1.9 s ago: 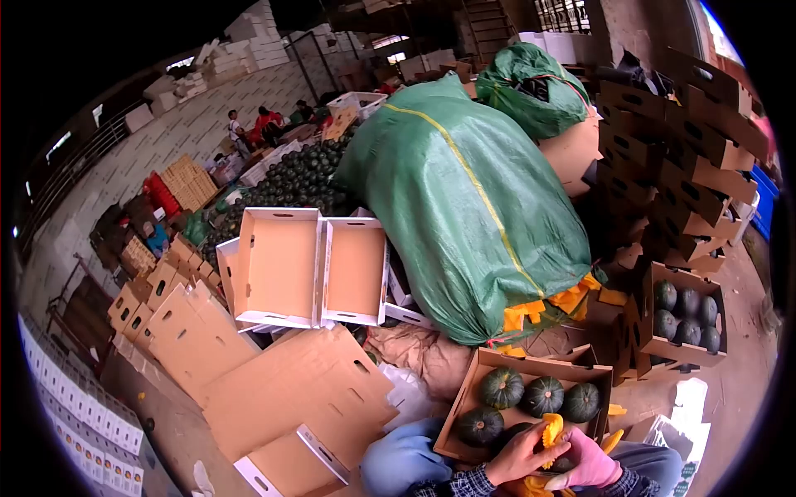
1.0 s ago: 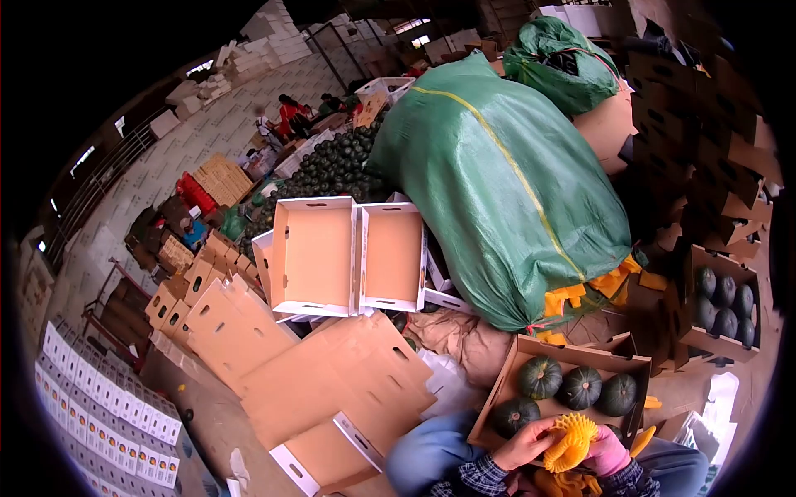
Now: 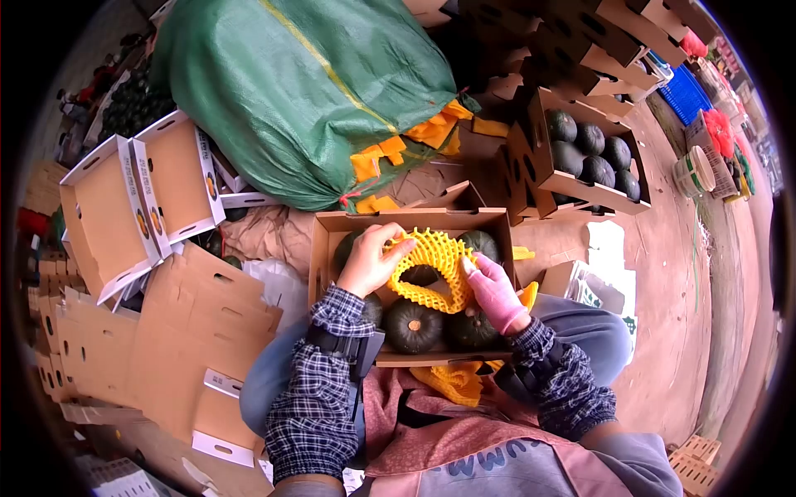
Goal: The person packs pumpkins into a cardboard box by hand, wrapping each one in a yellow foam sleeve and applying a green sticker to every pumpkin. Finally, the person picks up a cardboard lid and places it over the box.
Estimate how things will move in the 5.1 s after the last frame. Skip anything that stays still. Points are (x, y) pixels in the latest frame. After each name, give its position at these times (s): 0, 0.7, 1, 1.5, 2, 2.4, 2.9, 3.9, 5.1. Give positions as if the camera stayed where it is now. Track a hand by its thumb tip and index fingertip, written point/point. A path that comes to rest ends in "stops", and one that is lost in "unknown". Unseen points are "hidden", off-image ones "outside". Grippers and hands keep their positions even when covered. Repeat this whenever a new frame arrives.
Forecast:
dark green pumpkin: (420, 271) (412, 316) (418, 314) (416, 271) (417, 257) stops
dark green pumpkin: (348, 252) (348, 252) (348, 252) (348, 252) (348, 252) (364, 255) (425, 289) (413, 295) (415, 323)
yellow foam net sleeve: (429, 267) (412, 307) (417, 313) (415, 278) (417, 259) stops
yellow foam net sleeve: hidden hidden hidden hidden (525, 309) (530, 305) (553, 285) (450, 385) (416, 317)
left hand: (414, 245)/(405, 243) (373, 282)/(376, 289) (385, 292)/(375, 268) (408, 314)/(419, 235) (385, 279)/(402, 225) (372, 279)/(373, 229) (480, 354)/(466, 309) (438, 391)/(429, 384) (373, 285)/(378, 299)
right hand: (462, 260)/(449, 263) (432, 271)/(436, 278) (451, 279)/(456, 263) (447, 272)/(438, 262) (542, 313)/(533, 307) (518, 329)/(520, 331) (552, 305)/(561, 303) (443, 376)/(452, 370) (443, 279)/(445, 283)

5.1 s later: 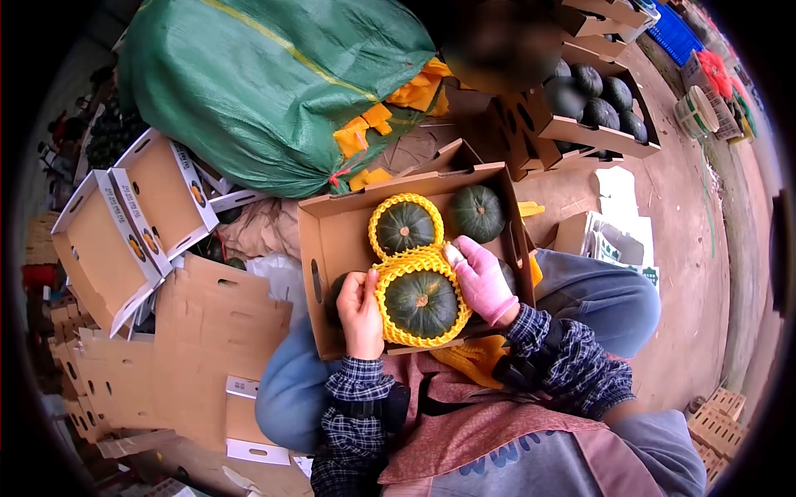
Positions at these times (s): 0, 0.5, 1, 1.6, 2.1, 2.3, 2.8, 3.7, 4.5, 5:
dark green pumpkin: (422, 302) (422, 300) (363, 286) (351, 245) stops
dark green pumpkin: (341, 293) (341, 293) hidden hidden (379, 311) (470, 308) (466, 320) stops
yellow foam net sleeve: (422, 296) (422, 301) (364, 293) (350, 246) stops
yellow foam net sleeve: hidden hidden hidden hidden hidden (547, 236) (537, 325) (525, 383) (509, 398) (434, 299)
left hand: (369, 268)/(377, 282) (414, 294)/(404, 261) (354, 335)/(359, 230) (327, 257)/(354, 210) (395, 336)/(378, 275) (463, 340)/(464, 279) (541, 354)/(529, 343) (508, 390)/(490, 387) (464, 373)/(467, 370) (390, 283)/(394, 281)
right hand: (446, 250)/(449, 254) (460, 300)/(443, 262) (415, 268)/(400, 250) (380, 254)/(369, 249) (537, 269)/(545, 264) (547, 252)/(555, 245) (547, 381)/(551, 332) (497, 373)/(494, 316) (564, 362)/(525, 360) (462, 280)/(464, 267)

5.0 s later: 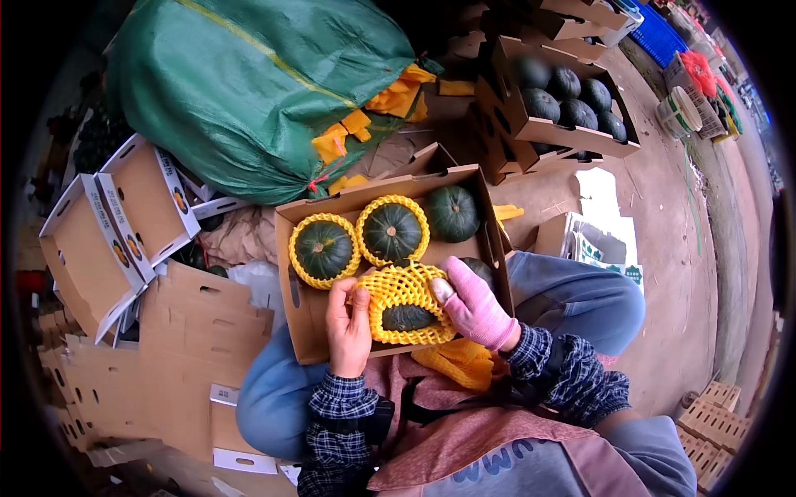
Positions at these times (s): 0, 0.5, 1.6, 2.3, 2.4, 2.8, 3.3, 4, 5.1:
dark green pumpkin: (409, 313) (379, 301) (324, 308) (334, 312) stops
dark green pumpkin: (393, 308) (393, 308) (393, 308) (419, 295) (432, 295) (452, 293) (523, 275) (500, 279) (500, 279)
yellow foam net sleeve: (407, 299) (390, 301) (327, 312) (345, 310) stops
yellow foam net sleeve: hidden hidden hidden hidden hidden hidden (588, 304) (536, 294) (488, 368)
left hand: (363, 285)/(368, 284) (346, 278)/(353, 279) (317, 340)/(321, 273) (423, 323)/(411, 264) (428, 332)/(397, 269) (371, 277)/(425, 265) (511, 345)/(507, 307) (509, 322)/(509, 311) (448, 342)/(455, 343)
right hand: (436, 281)/(438, 268) (417, 253)/(422, 253) (370, 282)/(354, 288) (520, 334)/(523, 326) (518, 352)/(520, 336) (485, 355)/(484, 347) (575, 346)/(591, 327) (541, 334)/(553, 315) (543, 371)/(507, 371)

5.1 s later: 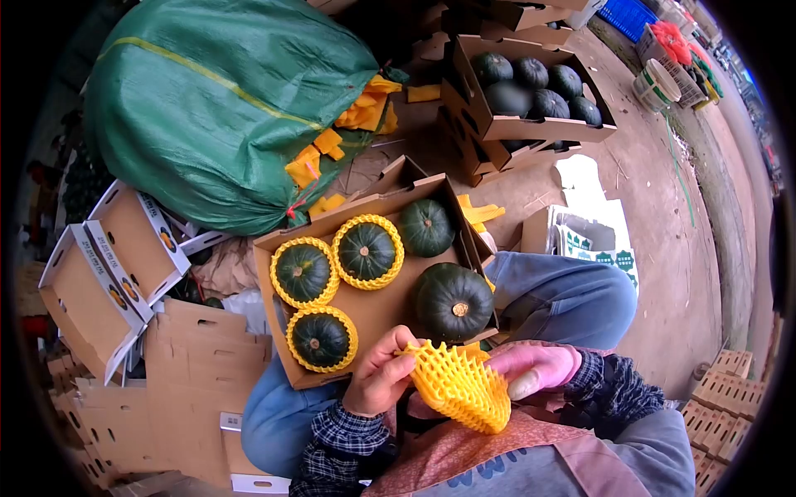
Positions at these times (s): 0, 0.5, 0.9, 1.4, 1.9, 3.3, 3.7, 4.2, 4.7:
dark green pumpkin: (451, 302) (451, 302) (437, 300) (437, 298) (401, 332) hidden (385, 326) stops
dark green pumpkin: (446, 296) (446, 296) (446, 296) (446, 296) (446, 296) (360, 327) (338, 312) stops
yellow foam net sleeve: (459, 386) (462, 304) (435, 295) (435, 298) (401, 343) hidden (383, 331) stops
yellow foam net sleeve: (464, 373) (464, 373) (464, 373) (464, 373) (464, 373) hidden (413, 381) (414, 357) (430, 393)
left hand: (420, 362)/(428, 362) (427, 302)/(420, 295) (385, 266)/(394, 269) (450, 331)/(416, 265) (388, 374)/(389, 278) (462, 393)/(461, 379) (423, 407)/(411, 388) (411, 385)/(401, 369) (406, 398)/(400, 386)
right hand: (520, 382)/(485, 384) (494, 292)/(490, 282) (465, 253)/(471, 241) (473, 299)/(459, 258) (447, 308)/(448, 283) (386, 351)/(341, 308) (439, 411)/(459, 387) (430, 384)/(430, 357) (440, 372)/(436, 368)

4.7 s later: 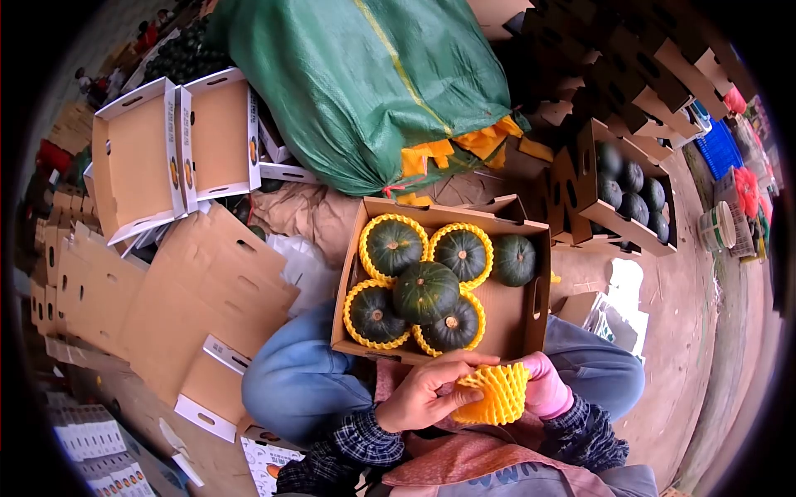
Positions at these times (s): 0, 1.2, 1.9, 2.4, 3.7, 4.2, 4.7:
dark green pumpkin: (425, 292) (425, 292) (455, 326) (455, 321) (506, 327) stops
dark green pumpkin: (514, 258) (514, 258) (514, 258) (514, 258) (517, 259) (442, 328) (434, 323)
yellow foam net sleeve: (491, 394) (429, 295) (458, 323) (456, 324) (506, 326) stops
yellow foam net sleeve: hidden (480, 386) (480, 386) (480, 386) (478, 380) (455, 381) (450, 380)
left hand: (483, 388)/(479, 377) (398, 279)/(396, 284) (421, 292)/(420, 291) (422, 306)/(438, 285) (528, 271)/(526, 232) (458, 365)/(485, 311) (472, 412)/(467, 403)
right hand: (504, 379)/(506, 374) (455, 264)/(461, 270) (494, 295)/(501, 291) (484, 329)/(485, 290) (478, 409)/(484, 390) (470, 400)/(471, 392) (480, 397)/(485, 390)

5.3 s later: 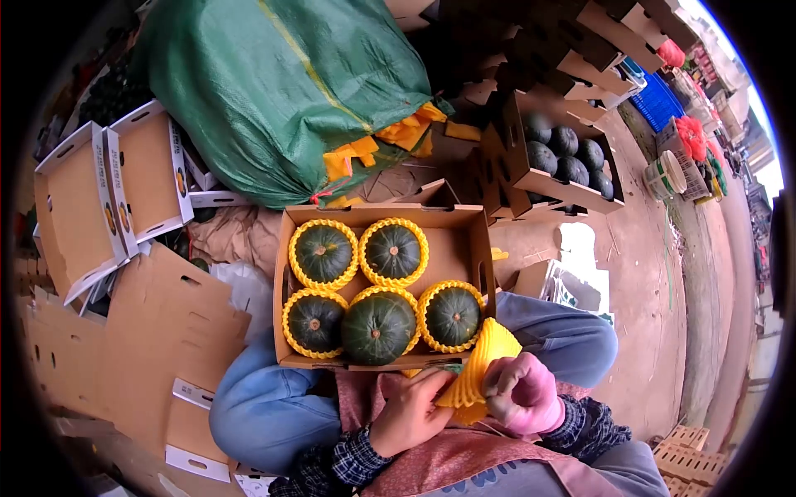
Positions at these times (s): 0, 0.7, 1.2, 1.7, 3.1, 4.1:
dark green pumpkin: (378, 328) (378, 328) (378, 328) (378, 328) (389, 322) (443, 252)
yellow foam net sleeve: (479, 367) hidden hidden hidden (390, 319) (445, 249)

